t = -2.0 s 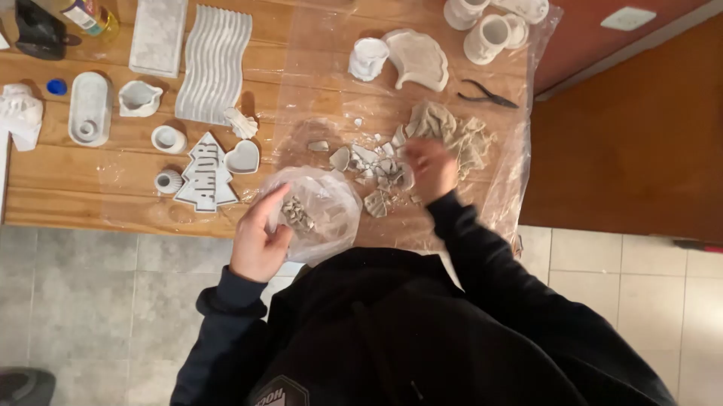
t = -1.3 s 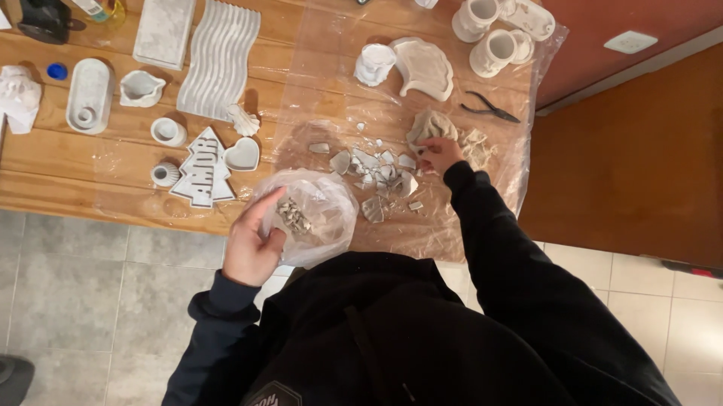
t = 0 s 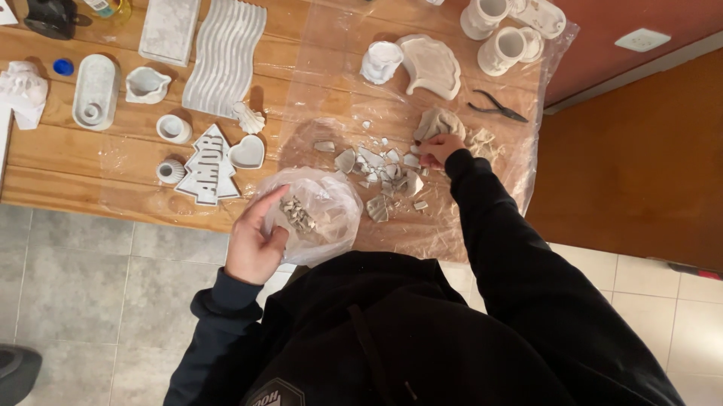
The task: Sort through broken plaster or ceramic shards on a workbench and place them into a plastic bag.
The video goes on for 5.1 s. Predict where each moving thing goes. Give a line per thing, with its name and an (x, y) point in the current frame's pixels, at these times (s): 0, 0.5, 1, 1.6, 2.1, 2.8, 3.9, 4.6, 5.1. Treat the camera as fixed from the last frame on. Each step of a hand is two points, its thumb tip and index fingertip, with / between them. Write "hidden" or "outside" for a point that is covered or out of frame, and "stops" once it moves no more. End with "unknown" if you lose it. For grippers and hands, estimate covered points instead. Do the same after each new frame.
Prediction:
right hand: (420, 147)/(422, 147) (428, 149)/(431, 152) (431, 157)/(437, 155) (438, 161)/(440, 157) (435, 162)/(438, 158) (429, 160)/(435, 162) (425, 182)/(431, 173) (386, 156)/(387, 151) (429, 133)/(432, 130)

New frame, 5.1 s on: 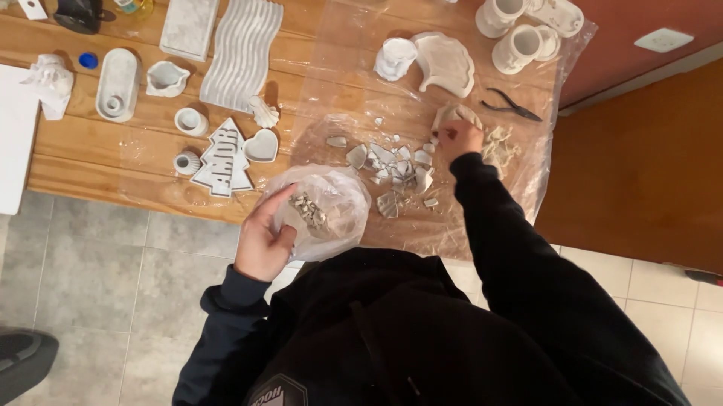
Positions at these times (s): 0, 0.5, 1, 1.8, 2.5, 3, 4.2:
right hand: (438, 132)/(442, 129) (451, 170)/(450, 166) (448, 166)/(454, 164) (444, 180)/(445, 175) (442, 176)/(444, 173) (458, 168)/(457, 158) (438, 179)/(442, 172)

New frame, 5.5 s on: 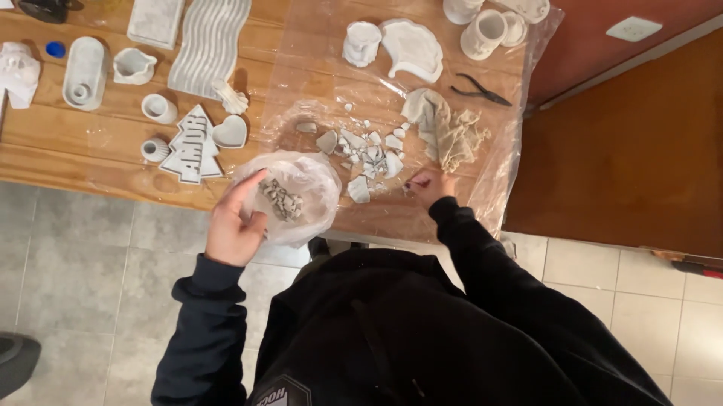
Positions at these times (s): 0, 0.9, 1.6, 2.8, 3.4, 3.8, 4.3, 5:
large ridged plaster shard: (359, 189) (359, 189) (365, 186) (415, 176) (411, 182) stops
right hand: (409, 183)/(415, 181) (406, 180)/(412, 179) (366, 198)/(366, 172) (410, 179)/(429, 174) (428, 174)/(431, 174) (430, 172)/(436, 175) (443, 178)/(442, 170) (432, 183)/(438, 182)

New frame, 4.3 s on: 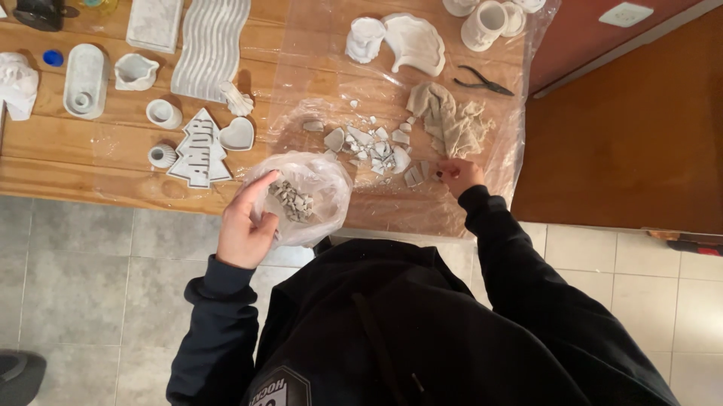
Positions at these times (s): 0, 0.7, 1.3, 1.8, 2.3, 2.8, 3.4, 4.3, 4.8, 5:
right hand: (444, 172)/(442, 164) (433, 178)/(439, 177) (429, 175)/(439, 174) (382, 171)/(382, 161) (423, 176)/(428, 163) (430, 166)/(430, 164) (428, 187)/(426, 169) (354, 193)/(354, 183) (418, 183)/(412, 167) (418, 184)/(420, 170)

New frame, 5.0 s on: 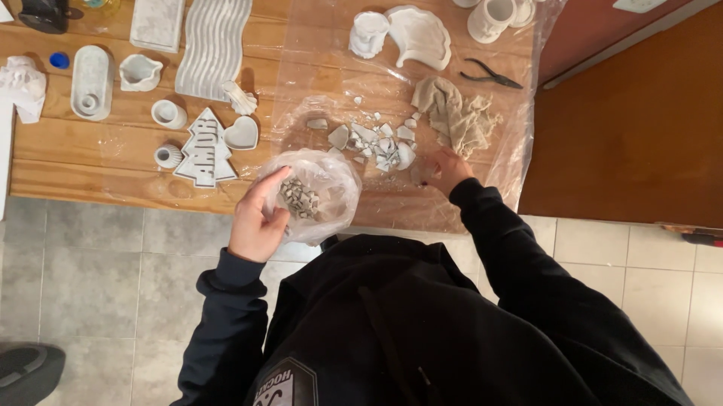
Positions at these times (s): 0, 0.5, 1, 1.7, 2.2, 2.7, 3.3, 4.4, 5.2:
right hand: (426, 180)/(428, 166) (430, 177)/(432, 164) (437, 168)/(437, 165) (431, 182)/(432, 172) (392, 180)/(394, 168) (414, 181)/(420, 161) (425, 169)/(432, 164) (426, 176)/(431, 170) (353, 187)/(348, 167)

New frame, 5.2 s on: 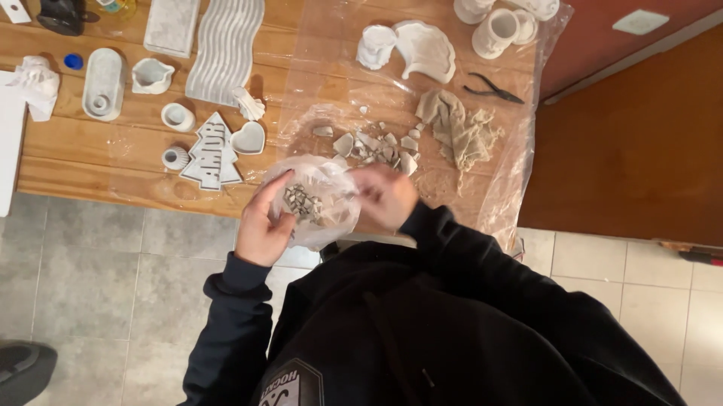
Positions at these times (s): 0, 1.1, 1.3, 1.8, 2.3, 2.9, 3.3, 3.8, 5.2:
curved triangular plaster shard: (343, 144) (343, 144) (343, 144) (343, 144) (343, 144) (343, 144) (342, 145) (432, 181) (429, 182)
left hand: (287, 215)/(290, 173) (276, 222)/(282, 181) (277, 223)/(283, 182) (278, 220)/(284, 180) (279, 221)/(285, 180) (281, 217)/(285, 176) (268, 232)/(272, 188) (270, 225)/(277, 184) (277, 230)/(284, 187)
right hand: (355, 196)/(351, 176) (424, 178)/(426, 172) (421, 177)/(428, 173) (429, 176)/(434, 172) (422, 180)/(427, 166) (343, 203)/(338, 185) (346, 156)/(348, 137) (433, 180)/(440, 179) (429, 183)/(442, 173)

